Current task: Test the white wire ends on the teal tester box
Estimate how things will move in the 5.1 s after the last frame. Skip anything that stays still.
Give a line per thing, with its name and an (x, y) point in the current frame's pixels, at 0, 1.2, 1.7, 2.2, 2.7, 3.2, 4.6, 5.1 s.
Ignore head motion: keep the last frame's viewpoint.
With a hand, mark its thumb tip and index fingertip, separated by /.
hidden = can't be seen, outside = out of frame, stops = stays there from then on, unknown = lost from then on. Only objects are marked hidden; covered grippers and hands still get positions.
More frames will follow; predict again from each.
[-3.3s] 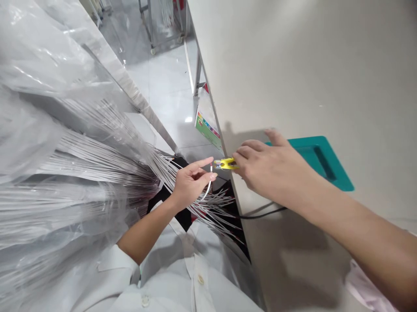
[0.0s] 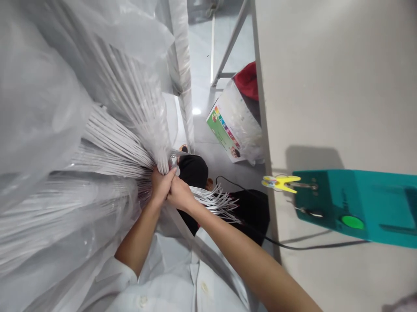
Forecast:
bundle of white wires: (202, 198) (185, 200) (184, 201) (184, 207) (187, 202) (181, 199) (184, 206) (195, 217)
small bunch of red-tipped white wires: hidden (183, 157) (187, 158) (198, 167) (226, 162) (211, 153) (214, 169) (214, 152)
left hand: (176, 168)/(169, 165) (178, 171)/(172, 171) (178, 174)/(172, 174) (172, 181)/(166, 181) (171, 173)/(166, 169) (170, 172)/(165, 168) (165, 179)/(158, 172) (226, 170)/(211, 147)
right hand: (166, 193)/(163, 179) (188, 149)/(184, 150) (201, 148)/(198, 147) (221, 158)/(219, 161) (208, 165)/(204, 170) (194, 171)/(191, 172) (196, 179)/(191, 177) unknown

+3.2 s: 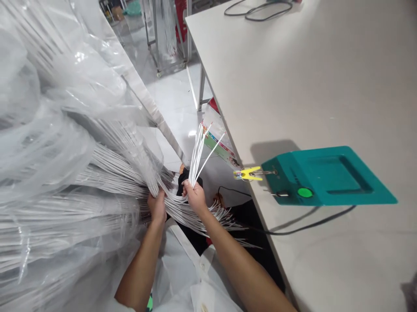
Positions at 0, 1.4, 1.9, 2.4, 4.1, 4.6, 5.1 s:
bundle of white wires: (182, 213) (184, 218) (190, 222) (190, 222) (184, 204) (183, 208) (182, 219)
small bunch of red-tipped white wires: (196, 165) (201, 177) (193, 162) (180, 160) hidden hidden hidden
left hand: (165, 187)/(162, 184) (163, 194)/(157, 189) (205, 175)/(191, 159) (181, 156)/(190, 162) (217, 211)/(219, 203) (170, 200)/(158, 193) (167, 195)/(164, 196)

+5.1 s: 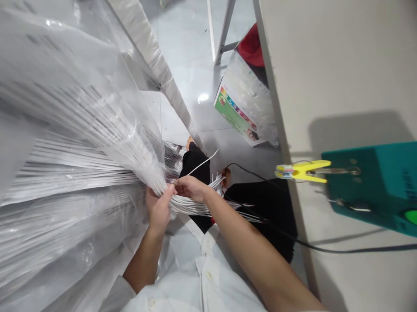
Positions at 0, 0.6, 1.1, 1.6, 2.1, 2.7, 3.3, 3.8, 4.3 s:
bundle of white wires: (189, 206) (188, 208) (190, 205) (187, 205) (186, 224) (189, 226) (187, 213) hidden hidden
thick bunch of red-tipped white wires: hidden hidden hidden hidden hidden (191, 159) (210, 189) (229, 120) (213, 114)
left hand: (172, 186)/(168, 186) (172, 190)/(172, 197) (172, 184)/(170, 189) (174, 185)/(172, 186) (171, 218)/(167, 221) (160, 223)/(160, 226) (212, 234)/(206, 228) (224, 161)/(216, 157) (169, 168)/(166, 165)

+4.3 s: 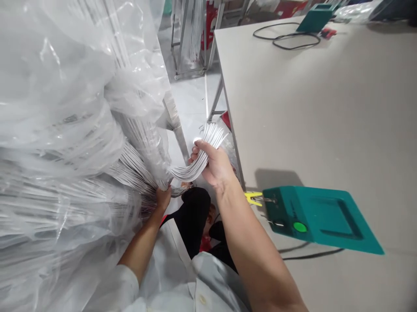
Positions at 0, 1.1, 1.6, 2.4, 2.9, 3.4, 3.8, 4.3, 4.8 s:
thick bunch of red-tipped white wires: (207, 147) (201, 186) (213, 187) (220, 158) (242, 167) (223, 164) (235, 183) (199, 171) (212, 180)
left hand: (168, 184)/(165, 181) (157, 205)/(159, 192) (215, 218)/(220, 212) (246, 169)/(237, 165) (253, 186)/(247, 180) (237, 175)/(230, 187) (246, 199)/(243, 200) (218, 176)/(215, 182) (230, 185)/(228, 187)
right hand: (197, 142)/(197, 145) (168, 213)/(169, 212) (172, 233)/(170, 234) (191, 207)/(189, 193) (203, 203)/(198, 190) (222, 208)/(218, 207) (248, 187)/(242, 194) (246, 186)/(241, 192) (233, 194)/(227, 193)

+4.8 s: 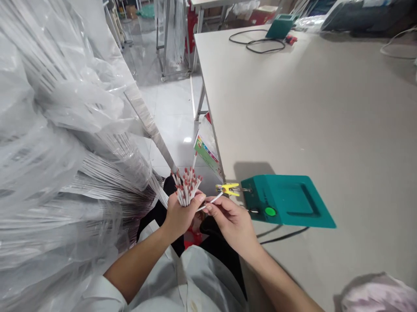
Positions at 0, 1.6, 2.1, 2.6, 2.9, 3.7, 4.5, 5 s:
thick bunch of red-tipped white wires: (186, 191) (237, 263) (227, 229) (237, 223) (225, 214) (194, 199) (187, 200) (183, 199)
left hand: (204, 196)/(203, 198) (252, 291)/(263, 259) (188, 208)/(195, 199) (163, 232)/(167, 236) (205, 237)/(205, 233) (203, 228)/(200, 220) (200, 216)/(197, 215) (199, 214)/(199, 206)
right hand: (207, 205)/(203, 203) (185, 220)/(187, 231) (229, 224)/(226, 220) (267, 200)/(257, 186) (221, 190)/(223, 182) (196, 207)/(196, 218) (198, 205)/(192, 207) (198, 206)/(195, 213)

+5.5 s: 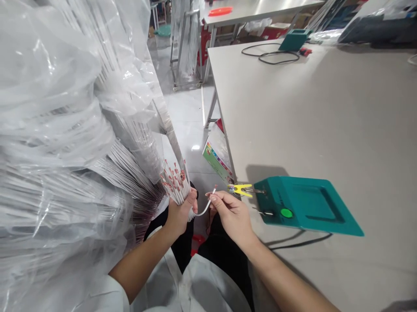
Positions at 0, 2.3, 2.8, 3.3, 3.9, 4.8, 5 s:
thick bunch of red-tipped white wires: (178, 187) (150, 202) (129, 217) (154, 218) (138, 233) (139, 233) (143, 231)
single white wire: (210, 202) (169, 220) (156, 234) (177, 233) (160, 247) (160, 247) (163, 247)
black power cord: (300, 244) hidden hidden (234, 245) outside (225, 243) (221, 231)
left hand: (194, 191)/(195, 194) (169, 211)/(173, 213) (153, 232)/(158, 230) (176, 232)/(179, 234) (158, 250)/(162, 251) (158, 253)/(162, 253) (163, 253)/(165, 253)

